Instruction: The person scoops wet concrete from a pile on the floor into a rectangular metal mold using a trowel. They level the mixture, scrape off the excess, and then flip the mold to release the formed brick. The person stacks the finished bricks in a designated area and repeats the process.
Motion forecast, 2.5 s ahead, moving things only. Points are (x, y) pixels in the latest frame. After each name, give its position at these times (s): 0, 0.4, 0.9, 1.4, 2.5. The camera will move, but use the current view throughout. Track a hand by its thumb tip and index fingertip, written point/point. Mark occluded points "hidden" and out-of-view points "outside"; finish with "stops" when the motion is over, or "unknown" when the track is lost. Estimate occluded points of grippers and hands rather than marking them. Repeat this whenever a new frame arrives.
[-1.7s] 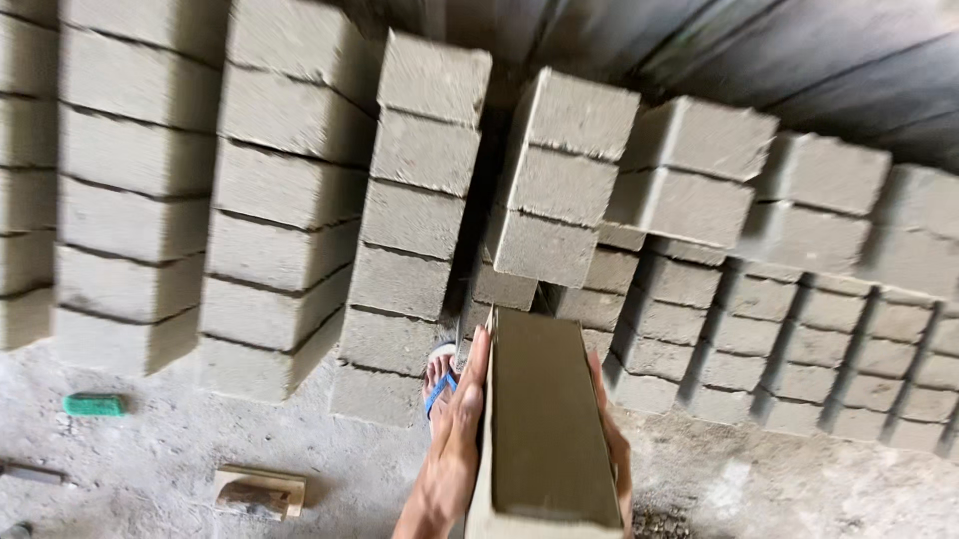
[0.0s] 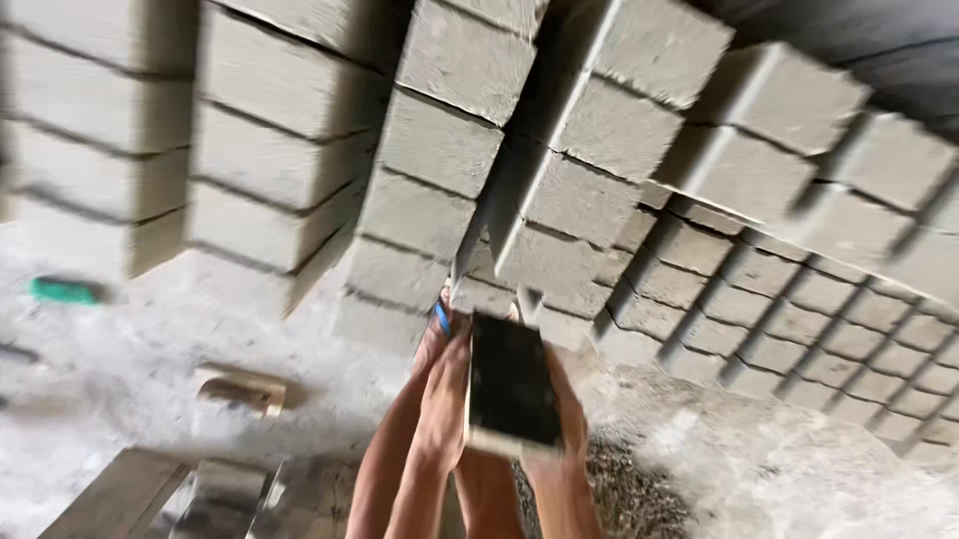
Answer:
black rectangular plate: (512, 382) outside outside outside outside
left hand: (481, 354)/(477, 311) outside outside outside outside
right hand: (557, 376)/(541, 343) outside unknown

